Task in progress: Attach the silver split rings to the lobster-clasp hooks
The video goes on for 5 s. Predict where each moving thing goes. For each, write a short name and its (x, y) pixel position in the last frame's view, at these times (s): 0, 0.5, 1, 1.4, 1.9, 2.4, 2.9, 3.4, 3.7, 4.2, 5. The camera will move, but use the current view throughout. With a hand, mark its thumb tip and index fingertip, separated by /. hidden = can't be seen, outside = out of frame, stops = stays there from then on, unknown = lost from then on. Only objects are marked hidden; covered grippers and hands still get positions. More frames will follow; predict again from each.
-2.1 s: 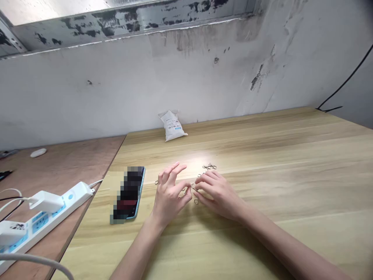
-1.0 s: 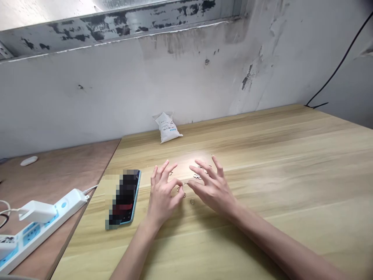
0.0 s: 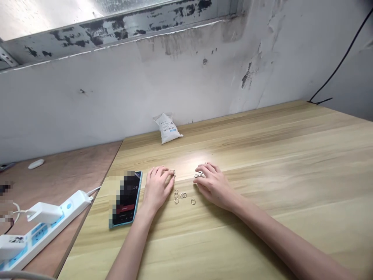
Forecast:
silver lobster-clasp hook: (174, 173) (189, 178) (190, 180) (191, 182) (193, 181) (193, 183) (191, 183) (191, 185) (191, 185) (195, 182) hidden
silver split ring: hidden (185, 179) (187, 180) (189, 181) (191, 184) (191, 184) (189, 182) (189, 185) (187, 183) (177, 187) (178, 190)
left hand: (172, 178)/(174, 176) (183, 182)/(187, 176) (181, 179)/(183, 182) (189, 182)/(192, 184) (190, 187)/(192, 191) (189, 187)/(193, 184) (185, 183)/(188, 183) (186, 185)/(191, 184) (183, 183)/(188, 183) (173, 185)/(175, 187) (163, 180)/(164, 182)
right hand: (199, 182)/(196, 184) (196, 181)/(194, 182) (195, 182)/(193, 183) (190, 188)/(188, 181) (193, 186)/(195, 196) (194, 181)/(193, 192) (193, 184)/(193, 189) (193, 191)/(184, 186) (194, 187)/(191, 191) (198, 182)/(194, 183) (199, 183)/(195, 184)

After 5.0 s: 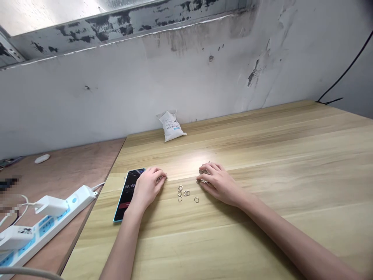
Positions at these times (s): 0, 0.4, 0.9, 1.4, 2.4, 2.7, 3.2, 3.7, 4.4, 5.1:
silver lobster-clasp hook: (166, 177) (190, 184) (193, 183) (192, 184) (194, 184) (193, 185) (193, 184) (195, 182) (194, 185) (192, 181)
left hand: (165, 177)/(166, 179) (187, 184)/(188, 183) (191, 185)/(194, 185) (186, 181)/(192, 182) (190, 186)/(192, 187) (189, 186)/(190, 189) (189, 183)/(190, 186) (189, 183)/(191, 185) (188, 185)/(191, 189) (186, 182)/(188, 185)
right hand: (202, 182)/(198, 182) (195, 189)/(189, 181) (196, 185)/(193, 188) (195, 185)/(192, 187) (194, 186)/(193, 187) (194, 186)/(195, 190) (195, 187)/(196, 189) (198, 180)/(201, 186) (197, 182)/(197, 186) (197, 182)/(201, 186)

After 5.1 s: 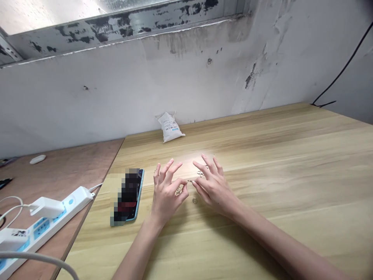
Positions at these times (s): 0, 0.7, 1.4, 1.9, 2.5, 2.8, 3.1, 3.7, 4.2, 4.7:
silver lobster-clasp hook: (191, 182) (192, 179) (192, 187) (192, 191) (205, 175) hidden hidden hidden hidden hidden
silver split ring: (188, 182) (186, 179) (190, 185) (189, 181) (181, 189) (183, 188) (183, 188) (183, 188) hidden hidden
silver lobster-clasp hook: hidden hidden hidden hidden hidden hidden (161, 178) (171, 179) (191, 186) (192, 184)
silver split ring: hidden hidden hidden hidden hidden hidden hidden (170, 178) (179, 181) (190, 184)
left hand: (184, 183)/(187, 185) (182, 180)/(184, 184) (185, 184)/(188, 186) (187, 182)/(189, 184) (176, 188)/(176, 193) (160, 177)/(163, 176) (158, 178)/(162, 175) (170, 177)/(173, 178) (190, 187)/(190, 187) (191, 184)/(191, 184)
right hand: (196, 182)/(199, 187) (198, 179)/(194, 181) (195, 189)/(195, 193) (193, 194)/(193, 198) (208, 173)/(208, 176) (206, 174)/(207, 178) (207, 170)/(203, 167) (204, 172)/(200, 166) (194, 189)/(189, 190) (196, 186)/(192, 186)

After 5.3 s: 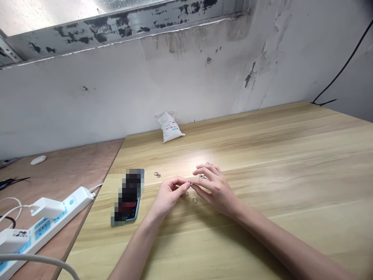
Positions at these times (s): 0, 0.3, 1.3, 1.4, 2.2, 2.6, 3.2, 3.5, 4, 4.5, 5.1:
silver lobster-clasp hook: (191, 184) (191, 182) (190, 183) (191, 183) (192, 184) (191, 183) (188, 183) (190, 184) (191, 184) (193, 182) (206, 172)
silver split ring: (189, 183) (190, 182) (188, 182) (190, 182) (191, 184) (190, 183) (186, 181) (189, 181) (189, 182) (188, 183) (177, 188)
left hand: (193, 183)/(191, 187) (193, 183)/(192, 187) (188, 183)/(189, 186) (190, 183)/(189, 185) (189, 186)/(193, 185) (186, 184)/(192, 184) (182, 182)/(185, 181) (184, 181)/(189, 182) (186, 182)/(189, 182) (184, 183)/(187, 185) (173, 183)/(177, 183)
right hand: (195, 184)/(190, 183) (195, 183)/(191, 183) (194, 186)/(192, 186) (195, 186)/(192, 187) (195, 185)/(195, 187) (195, 186)/(196, 188) (191, 195)/(192, 188) (189, 191)/(190, 178) (194, 186)/(194, 188) (199, 180)/(197, 184) (209, 167)/(205, 169)

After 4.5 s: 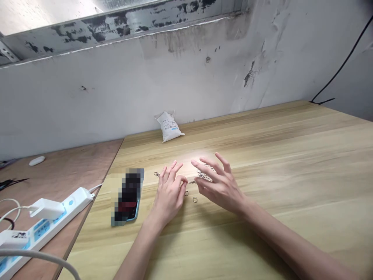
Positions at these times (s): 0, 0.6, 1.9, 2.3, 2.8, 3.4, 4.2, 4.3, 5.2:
silver lobster-clasp hook: (193, 182) (206, 171) hidden hidden hidden hidden hidden hidden hidden
silver split ring: (188, 183) (177, 188) hidden hidden hidden hidden hidden hidden hidden
silver lobster-clasp hook: (156, 173) hidden (192, 185) stops
left hand: (184, 183)/(187, 184) (173, 183)/(177, 183) (191, 186)/(191, 188) (189, 186)/(190, 190) (190, 186)/(190, 188) (192, 188)/(192, 189) (190, 186)/(191, 186) stops
right hand: (199, 180)/(197, 184) (209, 167)/(205, 169) (195, 187)/(192, 188) (196, 186)/(194, 191) (197, 183)/(196, 189) (195, 187)/(194, 190) stops

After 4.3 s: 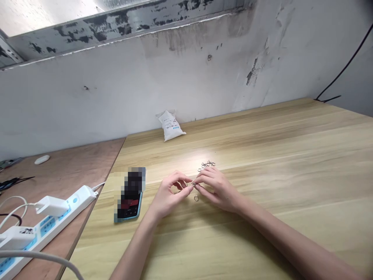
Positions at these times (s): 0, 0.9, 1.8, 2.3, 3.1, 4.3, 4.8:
left hand: (193, 187)/(193, 183) (193, 187)/(190, 184) (192, 187)/(192, 184) (191, 188)/(192, 189) (187, 179)/(188, 183) stops
right hand: (197, 186)/(194, 187) (197, 186)/(196, 189) (197, 187)/(196, 189) (197, 185)/(196, 188) (196, 184)/(199, 188) (199, 180)/(195, 179) (194, 182)/(193, 177)

